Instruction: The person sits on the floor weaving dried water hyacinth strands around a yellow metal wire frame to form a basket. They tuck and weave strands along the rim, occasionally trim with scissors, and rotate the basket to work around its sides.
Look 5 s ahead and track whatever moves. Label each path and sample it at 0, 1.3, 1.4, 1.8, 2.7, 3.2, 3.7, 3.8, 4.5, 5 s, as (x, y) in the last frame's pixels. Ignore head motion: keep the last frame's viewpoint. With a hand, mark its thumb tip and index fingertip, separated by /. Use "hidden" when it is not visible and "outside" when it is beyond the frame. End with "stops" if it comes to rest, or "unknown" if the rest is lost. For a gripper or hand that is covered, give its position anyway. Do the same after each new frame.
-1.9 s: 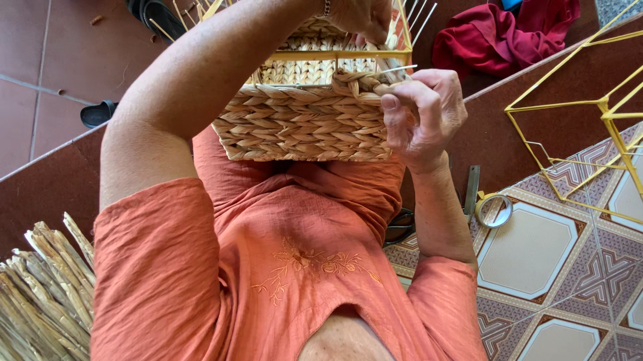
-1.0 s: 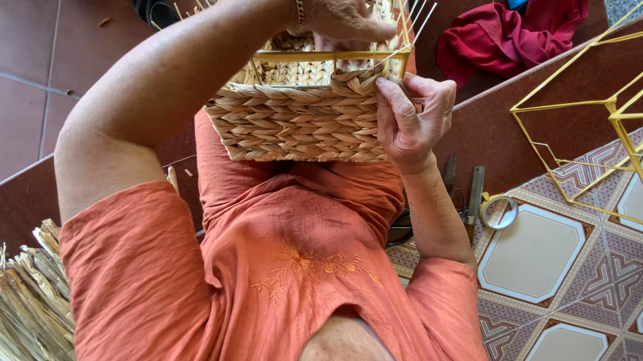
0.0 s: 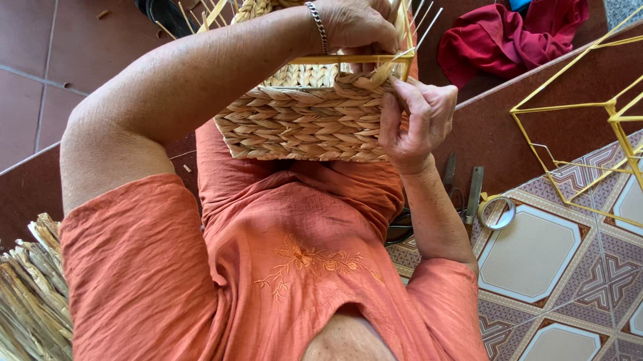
woven basket on yellow wire frame: (306, 95) (312, 80) (312, 81) (309, 73) (314, 74) (313, 75) (311, 78) (310, 79) (303, 74) (296, 79)
long tan hyacinth weaving strand: hidden hidden hidden (397, 17) (428, 34) (421, 34) (492, 89) (487, 89) (475, 73) (468, 74)
short pale hyacinth weaving strand: hidden (421, 144) (421, 144) (421, 144) (421, 144) (421, 144) (421, 144) (421, 144) (421, 144) (427, 89)
left hand: (392, 48)/(390, 58) (391, 45)/(385, 57) (395, 41)/(386, 60) (400, 64)/(389, 61) (397, 62)/(391, 56) (388, 74)/(380, 68) (394, 75)/(387, 71) (393, 59)/(394, 45) (385, 79)/(404, 57) (394, 58)/(382, 64)
right hand: (389, 89)/(397, 83) (406, 69)/(406, 42) (405, 72)/(406, 46) (427, 72)/(423, 72) (431, 76)/(446, 71) (436, 92)/(463, 90) (522, 112)/(556, 125) (524, 113)/(549, 131) (503, 97)/(526, 98) (437, 88)/(445, 88)

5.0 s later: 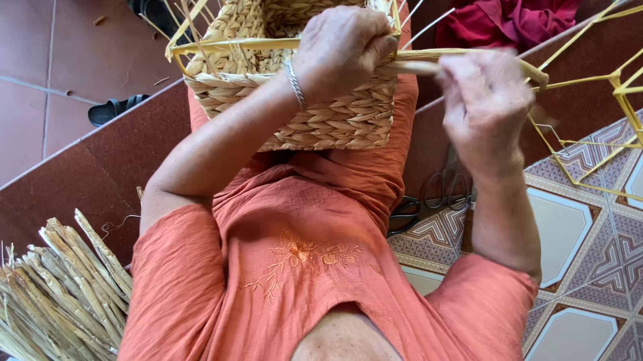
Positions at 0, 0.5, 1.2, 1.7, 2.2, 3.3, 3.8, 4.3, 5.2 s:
woven basket on yellow wire frame: (291, 68) (285, 58) (247, 21) (331, 34) (330, 25) (335, 21) (321, 21) (337, 28) (341, 26)
long tan hyacinth weaving strand: (472, 54) (442, 74) (304, 46) (348, 78) (360, 87) (352, 96) (344, 93) (340, 109) (405, 53)
short pale hyacinth weaving strand: (427, 68) (415, 33) (237, 19) (257, 55) (255, 55) outside outside (261, 31) (268, 36)
left hand: (392, 40)/(380, 47) (384, 37)/(366, 34) outside (185, 5)/(195, 14) (188, 39)/(179, 13) (253, 31)/(236, 25) (242, 40)/(236, 40) (235, 43)/(226, 46) (254, 25)/(252, 11)
right hand: (438, 69)/(447, 67) (441, 28)/(430, 38) outside (435, 9)/outside outside (264, 18)/(268, 3) (237, 3)/outside (266, 34)/(292, 28) (284, 38)/(291, 32)

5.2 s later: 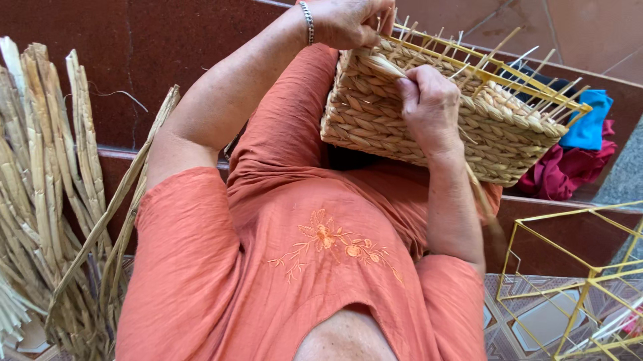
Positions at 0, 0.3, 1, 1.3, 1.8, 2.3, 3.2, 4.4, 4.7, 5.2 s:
woven basket on yellow wire frame: (447, 110) (446, 107) (444, 109) (443, 110) (440, 114) (439, 114) (438, 112) (439, 116) (441, 114) (434, 110)
long tan hyacinth weaving strand: (457, 150) (469, 145) (411, 22) (408, 21) (497, 101) (490, 120) (485, 116) (471, 151) (465, 151) (444, 133)
short pale hyacinth weaving strand: (390, 68) (396, 69) (390, 65) hidden hidden hidden (399, 79) (410, 67) (419, 74) (413, 74)
left hand: (382, 43)/(389, 31) (369, 37)/(382, 2) (378, 47)/(375, 42) (375, 47)/(379, 37) (369, 72)/(380, 63) (360, 80)/(362, 75) (401, 38)/(391, 40) (383, 75)/(384, 73) (373, 85)/(372, 80) (403, 46)/(401, 39)
right hand: (399, 78)/(408, 80) (401, 85)/(416, 87) (400, 63)/(404, 49) (394, 53)/(395, 54) (377, 76)/(381, 74) (385, 73)/(405, 77) (416, 96)/(428, 95) (416, 67)/(434, 71) (397, 66)/(421, 76) (431, 87)/(447, 100)

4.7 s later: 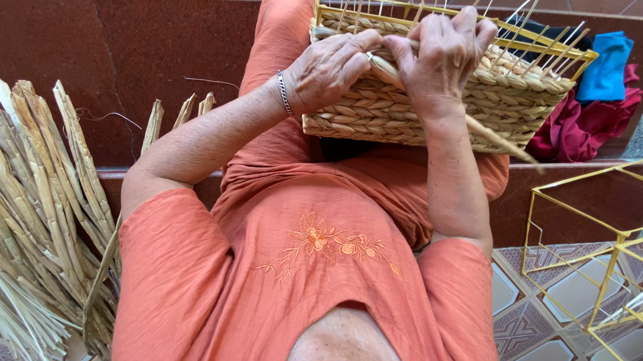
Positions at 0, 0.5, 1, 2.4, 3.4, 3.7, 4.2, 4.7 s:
woven basket on yellow wire frame: (440, 85) (433, 82) (419, 63) (417, 90) stops
long dried hyacinth stalk with thin tip: hidden hidden hidden (356, 120) (249, 32) (265, 135) (241, 65) (268, 108)
long tan hyacinth weaving strand: (470, 122) (445, 105) (419, 59) (421, 119) stops
short pale hyacinth weaving strand: (412, 46) (407, 46) (412, 25) (380, 51) hidden hidden hidden hidden
left hand: (362, 65)/(360, 61) (392, 17)/(389, 10) unknown
right hand: (387, 41)/(415, 48) (427, 57)/(447, 69) (451, 45)/(471, 41) (454, 86)/(437, 70) (393, 113)/(393, 106) (403, 98)/(398, 92) (383, 117)/(379, 112) (367, 123)/(371, 103)

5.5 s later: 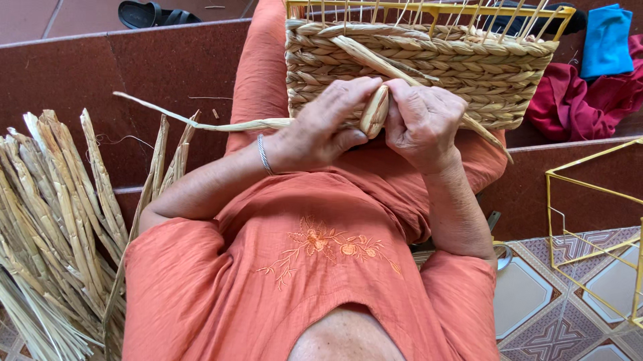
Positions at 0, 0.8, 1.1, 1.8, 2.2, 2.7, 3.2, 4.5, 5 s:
long dried hyacinth stalk with thin tip: (301, 122) (294, 102) (291, 82) (249, 38) (297, 116) (240, 86) (303, 133) (238, 65) (274, 52)
left hand: (365, 136)/(371, 81) (367, 87)/(373, 76) (330, 93)/(327, 65) (301, 61)/(312, 45) (330, 113)/(329, 123) (325, 101)/(327, 93) (355, 122)/(372, 86) (316, 80)/(312, 64) (314, 75)/(322, 58)
right hand: (392, 91)/(390, 81) (381, 94)/(383, 83) (438, 79)/(434, 67) (395, 99)/(391, 81) (397, 87)/(394, 81) (391, 96)/(391, 90) (388, 94)/(390, 86) (438, 102)/(451, 63) (383, 106)/(379, 94)

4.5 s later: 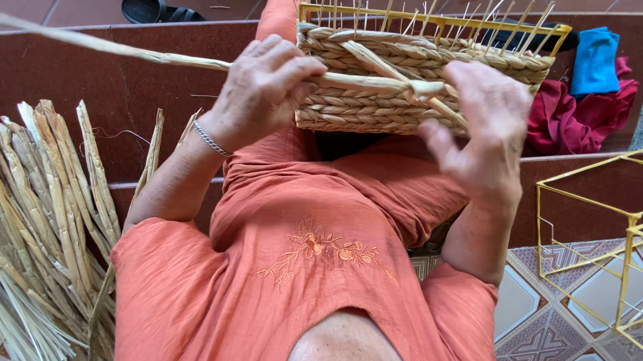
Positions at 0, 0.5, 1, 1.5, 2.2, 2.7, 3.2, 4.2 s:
long dried hyacinth stalk with thin tip: (246, 68) (282, 58) (309, 89) (317, 116) (320, 113) (330, 110) (302, 42) (359, 96)
left hand: (321, 87)/(319, 71) (321, 82)/(330, 67) (334, 100)/(326, 83) (344, 122)/(344, 123) (360, 118)/(368, 93) (357, 104)/(351, 99) (273, 49)/(276, 34) (401, 94)/(407, 92)
right hand: (438, 114)/(452, 77) (384, 115)/(382, 103) (375, 108)/(376, 93) (373, 100)/(375, 96) (370, 96)/(371, 89) (362, 97)/(364, 91) (470, 107)/(495, 69) (546, 53)/(535, 41)

